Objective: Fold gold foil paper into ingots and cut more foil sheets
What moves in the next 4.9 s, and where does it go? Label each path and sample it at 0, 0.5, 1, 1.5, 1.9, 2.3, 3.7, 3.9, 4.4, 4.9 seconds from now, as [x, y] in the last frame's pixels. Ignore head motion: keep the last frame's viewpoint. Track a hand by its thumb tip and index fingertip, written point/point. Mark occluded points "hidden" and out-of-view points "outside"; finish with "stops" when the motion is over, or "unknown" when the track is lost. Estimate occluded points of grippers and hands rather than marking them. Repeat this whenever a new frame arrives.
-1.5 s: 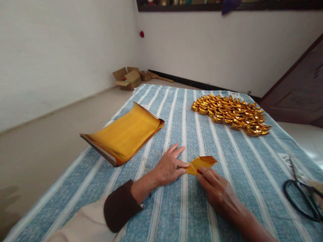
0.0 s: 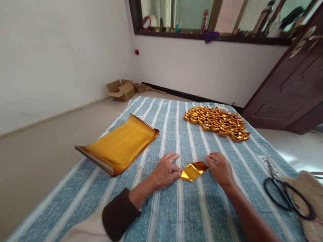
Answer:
left hand: [179, 175]/[183, 174] [180, 177]/[182, 166] [180, 168]/[182, 171] [184, 178]/[183, 180] [186, 174]/[183, 179] [185, 174]/[183, 178] [185, 174]/[182, 177] [185, 173]/[182, 177] [186, 172]/[184, 178] [186, 173]/[185, 178]
right hand: [205, 157]/[205, 160] [200, 167]/[200, 169] [203, 173]/[203, 176] [201, 179]/[200, 182] [200, 176]/[197, 178] [198, 174]/[194, 175] [198, 176]/[194, 172] stops

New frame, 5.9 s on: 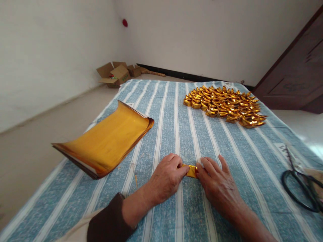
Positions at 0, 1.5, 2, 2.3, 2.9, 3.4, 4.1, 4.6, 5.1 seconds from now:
left hand: [185, 169]/[184, 174] [180, 170]/[186, 172] [186, 172]/[183, 173] [185, 172]/[185, 173] [182, 172]/[187, 172] [182, 171]/[185, 174] [180, 172]/[184, 174] [192, 212]/[197, 176] [205, 233]/[195, 173]
right hand: [201, 173]/[196, 166] [194, 182]/[188, 176] [195, 183]/[189, 177] [201, 188]/[191, 179] [206, 188]/[194, 180] [208, 187]/[194, 182] [206, 186]/[195, 182] [202, 188]/[192, 180] [202, 189]/[191, 179]

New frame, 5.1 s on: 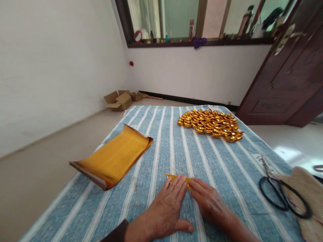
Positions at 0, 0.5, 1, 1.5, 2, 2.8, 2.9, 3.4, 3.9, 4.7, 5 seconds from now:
small folded gold foil paper: [184, 180] [183, 180] [183, 180] [185, 181] [186, 182] [189, 182] [189, 182] [188, 181] [192, 171] [183, 183] [184, 182]
left hand: [196, 235]/[189, 184] [195, 235]/[191, 184] [195, 235]/[191, 184] [195, 235]/[190, 186] [195, 235]/[189, 186] [185, 184]/[185, 186] [185, 181]/[184, 183] [183, 186]/[183, 179] [185, 173]/[185, 173] [179, 184]/[184, 185] [182, 184]/[184, 186]
right hand: [193, 196]/[184, 188] [196, 195]/[184, 186] [196, 195]/[184, 188] [200, 198]/[188, 190] [203, 197]/[193, 195] [199, 182]/[199, 176] [196, 181]/[197, 176] [194, 180]/[194, 177] [194, 175]/[195, 166] [189, 188]/[187, 194] [191, 187]/[187, 191]

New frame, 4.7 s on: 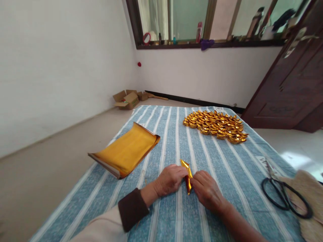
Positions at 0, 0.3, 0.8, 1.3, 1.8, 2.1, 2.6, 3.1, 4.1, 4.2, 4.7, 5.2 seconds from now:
small folded gold foil paper: [188, 177] [189, 177] [189, 176] [188, 174] [188, 171] stops
left hand: [184, 178]/[188, 179] [187, 178]/[188, 180] [189, 181]/[188, 182] [190, 180]/[188, 182] [188, 179]/[188, 181] [186, 179]/[189, 179] [187, 175]/[189, 175] [187, 173]/[189, 170] [188, 175]/[189, 170] [188, 175]/[189, 170] [190, 174]/[189, 171] [190, 173]/[189, 172]
right hand: [193, 182]/[191, 188] [195, 181]/[191, 184] [195, 182]/[193, 186] [193, 182]/[190, 183] [193, 179]/[190, 181] [192, 177]/[191, 180] [191, 177]/[191, 181] [192, 176]/[191, 181] [193, 175]/[192, 181] [193, 176]/[193, 181] [193, 176]/[192, 178] [192, 182]/[187, 178]

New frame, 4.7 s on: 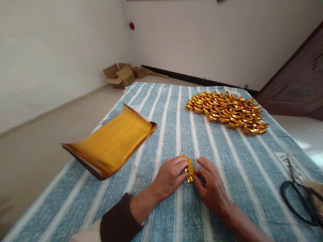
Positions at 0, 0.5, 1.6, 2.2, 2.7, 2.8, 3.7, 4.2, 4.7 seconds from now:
right hand: [196, 175]/[194, 177] [194, 183]/[188, 178] [193, 183]/[186, 177] [192, 183]/[188, 180] [192, 182]/[188, 177] stops

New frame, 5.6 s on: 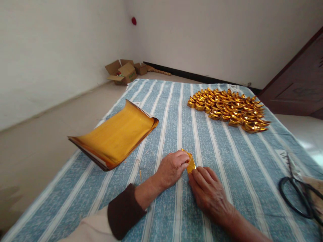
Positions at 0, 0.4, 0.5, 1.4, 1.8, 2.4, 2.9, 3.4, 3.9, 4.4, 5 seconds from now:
small folded gold foil paper: [190, 163] [190, 163] [190, 163] [190, 164] [190, 163] [190, 164] [190, 165] [189, 165] [190, 164] [189, 164] [185, 158]
left hand: [187, 163]/[190, 165] [187, 163]/[190, 165] [187, 163]/[190, 165] [187, 164]/[190, 166] [187, 164]/[190, 166] [186, 164]/[190, 166] [186, 165]/[190, 167] [186, 165]/[189, 166] [185, 165]/[189, 166] [185, 165]/[190, 166] [182, 155]/[184, 152]
right hand: [193, 183]/[186, 176] [192, 182]/[186, 179] [190, 182]/[186, 181] [192, 183]/[188, 179] [194, 183]/[189, 181] [194, 182]/[189, 180] [190, 182]/[187, 177] [188, 184]/[184, 178] [188, 182]/[185, 177] [191, 168]/[190, 163] [187, 169]/[189, 172]

